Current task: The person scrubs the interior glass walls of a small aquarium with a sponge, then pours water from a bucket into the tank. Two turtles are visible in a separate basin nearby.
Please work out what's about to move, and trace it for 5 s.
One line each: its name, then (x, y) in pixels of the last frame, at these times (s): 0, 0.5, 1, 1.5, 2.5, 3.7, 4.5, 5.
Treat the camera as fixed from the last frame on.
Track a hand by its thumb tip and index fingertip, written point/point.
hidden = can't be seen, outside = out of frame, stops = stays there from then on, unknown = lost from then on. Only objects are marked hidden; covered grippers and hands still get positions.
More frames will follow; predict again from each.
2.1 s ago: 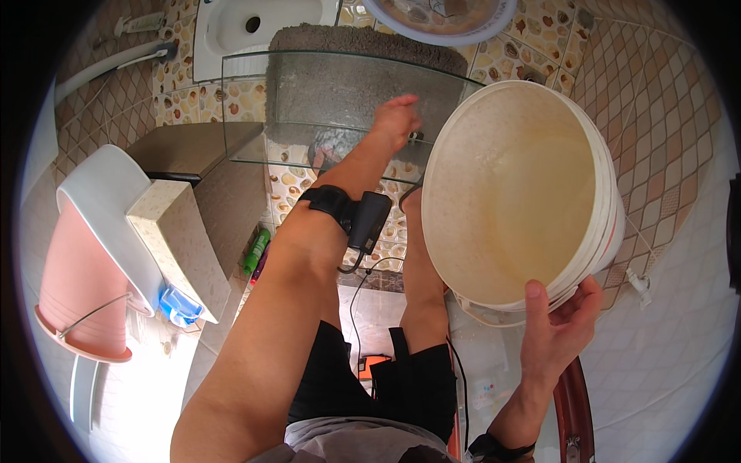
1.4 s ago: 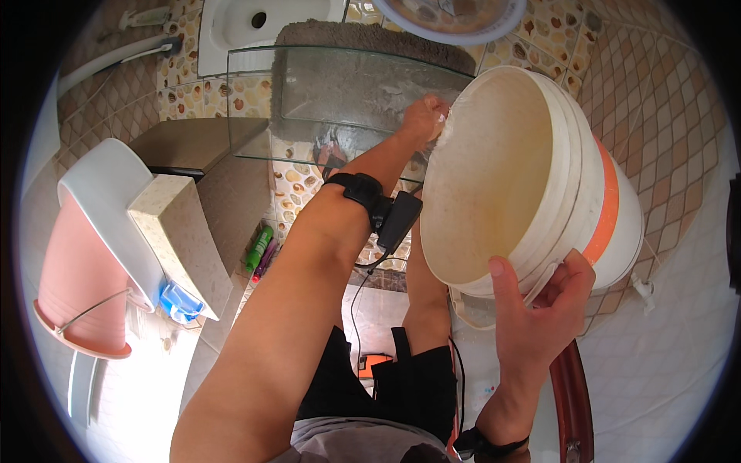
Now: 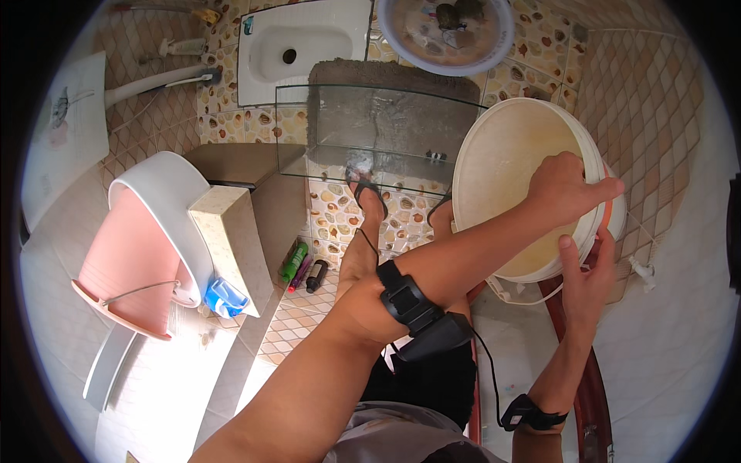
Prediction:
white plastic bucket with orange stripe: (537, 191) (540, 190) (532, 188) (515, 179) (499, 171) (517, 185) (525, 195) (510, 190)
left hand: (609, 196)/(581, 197) (593, 195)/(579, 183) (575, 202)/(570, 191) (550, 203)/(549, 188) (524, 195)/(527, 183) (488, 161)/(495, 150) (452, 142)/(454, 147) (411, 125)/(416, 137)
right hand: (564, 238)/(593, 223) (452, 247)/(460, 230) (442, 153)/(437, 147) (448, 134)/(442, 135) (431, 131)/(430, 134) (404, 144)/(418, 142) (366, 160)/(402, 142) (339, 180)/(362, 160)

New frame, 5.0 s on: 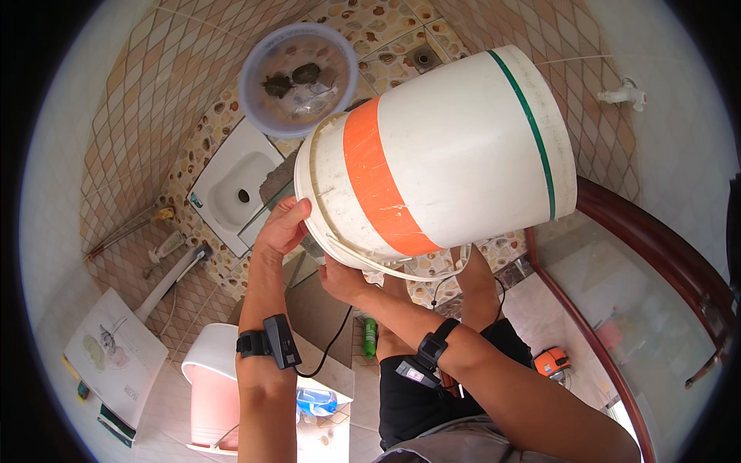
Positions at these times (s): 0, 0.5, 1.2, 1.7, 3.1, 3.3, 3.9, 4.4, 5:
white plastic bucket with orange stripe: (434, 162) (454, 145) (497, 127) (493, 132) (501, 122) stops
left hand: (302, 201)/(323, 200) (367, 188)/(377, 186) (555, 105)/(552, 128) (542, 92)/(535, 106) (429, 207)/(427, 195) (413, 222)/(410, 214) (357, 248)/(354, 241) (316, 230)/(330, 221) (372, 226)/(367, 218)
right hand: (318, 268)/(324, 240) (349, 282)/(348, 244) (504, 190)/(502, 177) (496, 195)/(494, 184) (450, 160)/(430, 142) (412, 186)/(392, 167) (371, 204)/(362, 197) (387, 173)/(407, 197) (383, 190)/(386, 213)

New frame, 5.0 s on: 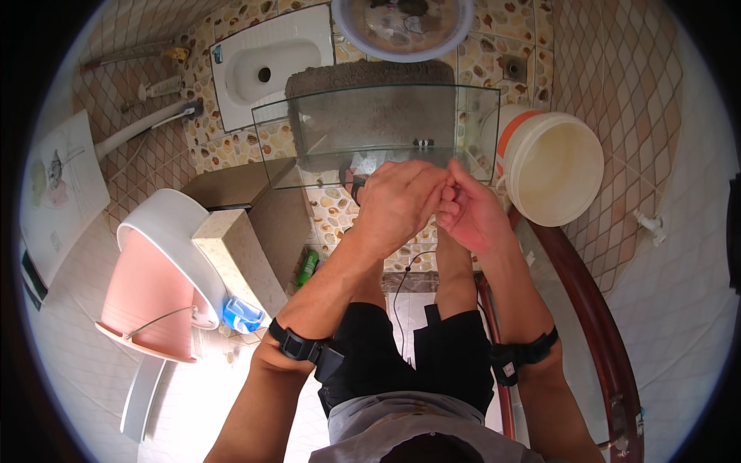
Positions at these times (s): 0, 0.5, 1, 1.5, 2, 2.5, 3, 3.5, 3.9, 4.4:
left hand: (438, 186)/(442, 177) (420, 178)/(419, 177) (448, 186)/(448, 188) (458, 193)/(460, 193) (458, 192)/(457, 195) (435, 187)/(433, 182) (457, 186)/(462, 175) (463, 191)/(467, 182) (463, 197)/(463, 189) (456, 202)/(466, 184)
right hand: (459, 161)/(452, 182) (472, 159)/(468, 190) (474, 161)/(476, 192) (471, 163)/(468, 190) (462, 164)/(464, 195) (452, 166)/(444, 190) (477, 194)/(468, 193) (470, 204)/(466, 195) (467, 211)/(441, 188) (478, 189)/(469, 200)

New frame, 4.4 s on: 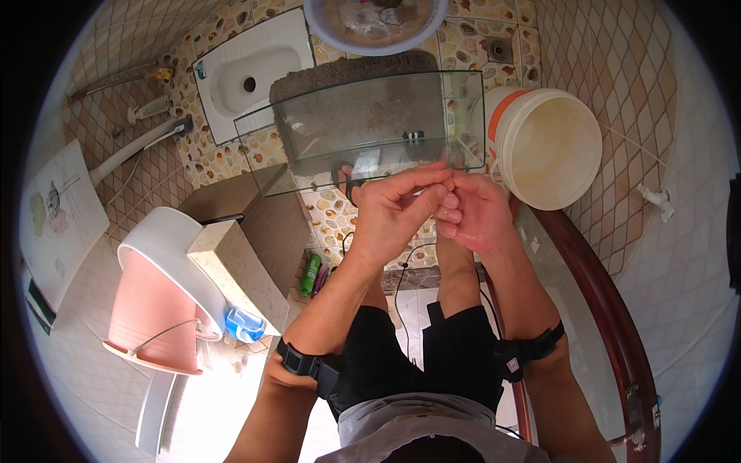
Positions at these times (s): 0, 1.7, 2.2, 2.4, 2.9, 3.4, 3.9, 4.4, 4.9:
left hand: (437, 191)/(447, 172) (432, 186)/(436, 189) (438, 177)/(443, 175) (439, 176)/(443, 173) (438, 175)/(444, 172) (443, 177)/(449, 177) (422, 175)/(438, 189) (406, 162)/(429, 180) (404, 162)/(428, 182)
right hand: (461, 175)/(452, 188) (447, 175)/(444, 180) (459, 172)/(445, 175) (455, 175)/(445, 171) (456, 173)/(445, 171) (461, 171)/(453, 181) (476, 170)/(469, 163) (468, 184)/(465, 170) (464, 185)/(470, 181)

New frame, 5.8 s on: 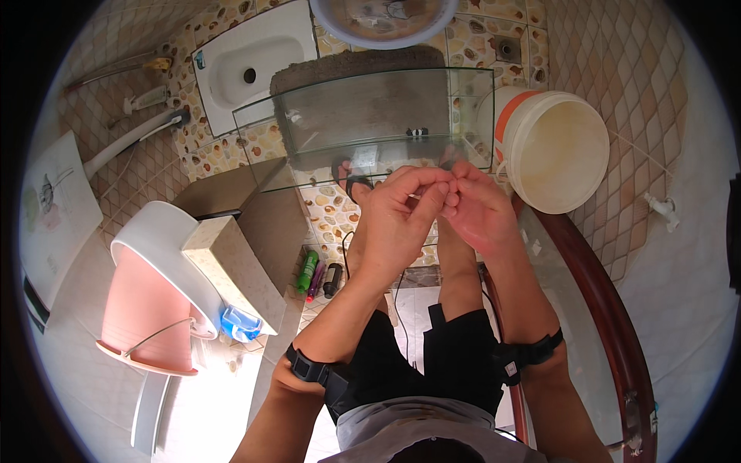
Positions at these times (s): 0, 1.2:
left hand: (444, 183)/(449, 180) (513, 186)/(509, 184)
right hand: (463, 185)/(461, 177) (662, 202)/(653, 188)

